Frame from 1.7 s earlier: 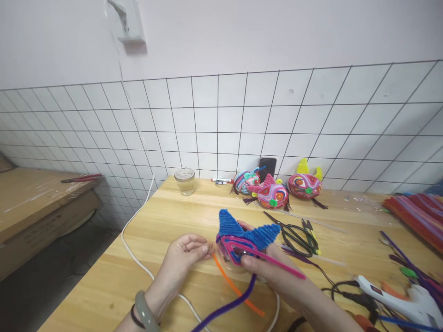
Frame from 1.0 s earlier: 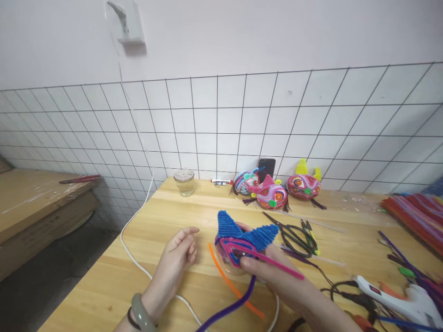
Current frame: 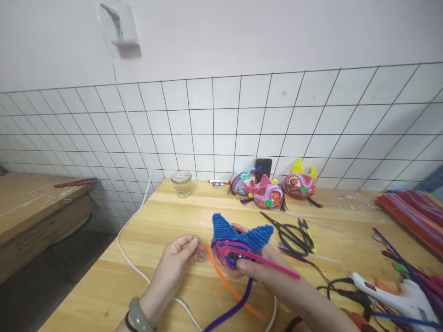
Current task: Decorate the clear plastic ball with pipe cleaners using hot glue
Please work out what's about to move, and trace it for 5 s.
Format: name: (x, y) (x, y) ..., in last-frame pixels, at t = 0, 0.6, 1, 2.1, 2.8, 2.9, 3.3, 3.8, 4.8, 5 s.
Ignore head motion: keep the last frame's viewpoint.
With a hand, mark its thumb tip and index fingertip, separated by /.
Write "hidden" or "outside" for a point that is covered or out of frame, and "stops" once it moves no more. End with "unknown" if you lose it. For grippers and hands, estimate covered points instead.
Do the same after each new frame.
clear plastic ball with blue ears and pipe cleaners: (231, 253) (230, 253) (229, 257) (222, 262) (217, 257) (215, 257) (217, 260) (210, 252) stops
left hand: (202, 239)/(201, 246) (203, 244)/(197, 228) (211, 268)/(216, 229) (214, 259)/(222, 243) (215, 256)/(215, 236) (212, 254)/(215, 238) (214, 252)/(215, 238) (205, 243)/(222, 243) (207, 246)/(217, 241) (209, 246)/(219, 242)
right hand: (237, 265)/(226, 241) (236, 264)/(225, 248) (233, 272)/(220, 240) (215, 283)/(211, 258) (236, 252)/(238, 250) (235, 255)/(235, 260) (239, 254)/(233, 259) (252, 234)/(249, 228) (234, 255)/(226, 258) (234, 255)/(226, 257)

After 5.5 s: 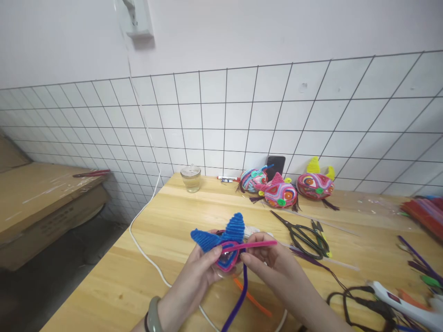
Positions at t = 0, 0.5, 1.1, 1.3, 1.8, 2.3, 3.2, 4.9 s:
clear plastic ball with blue ears and pipe cleaners: (225, 252) (227, 253) (240, 260) (238, 262) (241, 254) (242, 261) (227, 276) (220, 259)
left hand: (222, 245)/(228, 236) (228, 253)/(227, 235) (229, 276)/(228, 239) (224, 272)/(225, 241) (233, 280)/(227, 229) (226, 270)/(234, 233) (235, 275)/(239, 247) (226, 251)/(228, 248)
right hand: (240, 251)/(244, 255) (240, 249)/(246, 257) (250, 249)/(251, 246) (249, 250)/(249, 247) (250, 263)/(246, 233) (249, 286)/(241, 228) (241, 297)/(229, 240) (270, 250)/(276, 261)

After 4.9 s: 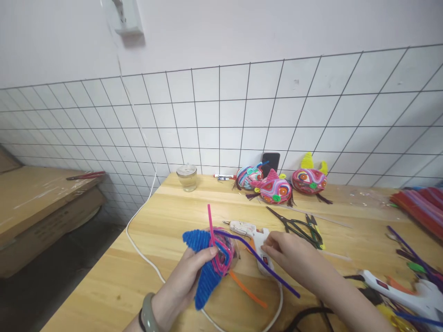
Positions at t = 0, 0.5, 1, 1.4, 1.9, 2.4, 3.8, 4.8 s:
clear plastic ball with blue ears and pipe cleaners: (215, 255) (198, 234) (189, 228) (178, 226) (181, 228) (189, 229) stops
white hot glue gun with white cord: (254, 233) (254, 234) (253, 228) (235, 230) (238, 237) (236, 240) stops
left hand: (221, 248)/(223, 245) (198, 227)/(201, 223) (192, 223)/(195, 218) (180, 216)/(183, 217) (181, 219)/(182, 219) (190, 223)/(187, 217) (191, 222)/(193, 215) (192, 223)/(194, 221)
right hand: (265, 245)/(271, 256) (256, 250)/(268, 261) (253, 236)/(263, 249) (242, 237)/(247, 252) (236, 258)/(249, 290) (234, 261)/(231, 267) (233, 260)/(243, 283) (232, 261)/(237, 278)

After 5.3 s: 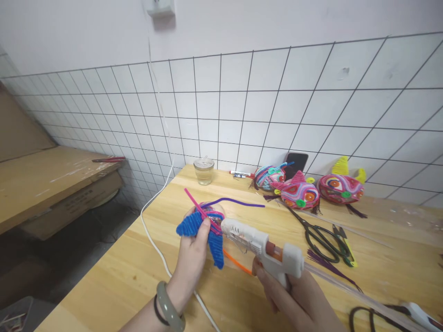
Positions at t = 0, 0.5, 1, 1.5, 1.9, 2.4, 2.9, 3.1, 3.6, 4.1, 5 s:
clear plastic ball with blue ears and pipe cleaners: (207, 226) (205, 225) (206, 225) (204, 225) (203, 223) (213, 228) (241, 261) (240, 257) (231, 247) stops
white hot glue gun with white cord: (262, 246) (262, 243) (263, 242) (262, 242) (277, 225) (275, 238) (281, 238) stops
left hand: (208, 216)/(210, 215) (204, 217)/(207, 213) (205, 218)/(207, 214) (204, 216)/(206, 215) (202, 214)/(203, 217) (214, 219)/(206, 210) (246, 268)/(244, 236) (241, 262)/(236, 231) (234, 240)/(227, 222) (237, 240)/(227, 223) (235, 240)/(236, 236)
right hand: (256, 264)/(262, 282) (256, 262)/(259, 278) (258, 262)/(256, 275) (257, 263)/(255, 275) (271, 237)/(265, 252) (277, 242)/(296, 262) (271, 260)/(254, 239) (275, 258)/(262, 260) (267, 270)/(254, 272) (266, 280)/(241, 254) (262, 273)/(249, 268)

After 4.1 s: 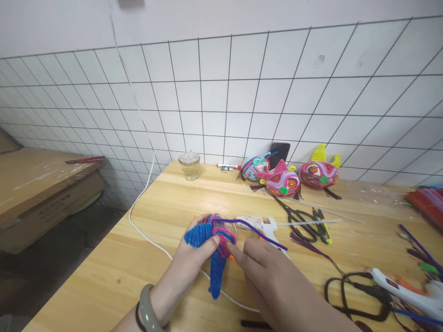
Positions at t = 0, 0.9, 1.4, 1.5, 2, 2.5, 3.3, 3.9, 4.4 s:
left hand: (221, 232)/(213, 216) (220, 232)/(221, 228) (220, 233)/(225, 231) (221, 233)/(224, 231) (221, 234)/(224, 232) (220, 233)/(222, 233) (217, 227)/(225, 230) (218, 229)/(224, 229) (219, 229)/(222, 227)
right hand: (249, 267)/(225, 245) (246, 261)/(234, 257) (244, 260)/(231, 254) (245, 257)/(230, 248) (244, 257)/(232, 250) (243, 262)/(235, 260) (243, 256)/(233, 257) (241, 258)/(236, 261) (238, 259)/(235, 264)

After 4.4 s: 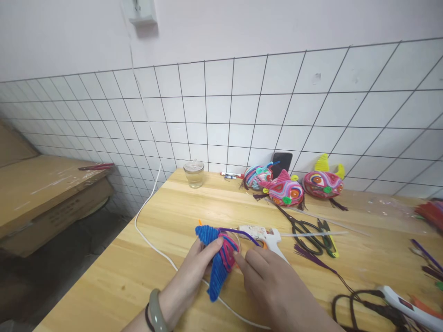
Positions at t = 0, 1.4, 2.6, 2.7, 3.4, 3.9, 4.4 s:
clear plastic ball with blue ears and pipe cleaners: (223, 249) (227, 241) stops
left hand: (222, 237)/(225, 236) (219, 243)/(223, 224) (225, 252)/(223, 227) (225, 254)/(227, 232) (226, 251)/(230, 236) stops
right hand: (240, 269)/(238, 275) (251, 261)/(238, 249) (249, 264)/(234, 262) (250, 262)/(235, 261) (252, 259)/(238, 251) (252, 261)/(237, 249) (250, 262)/(238, 258)

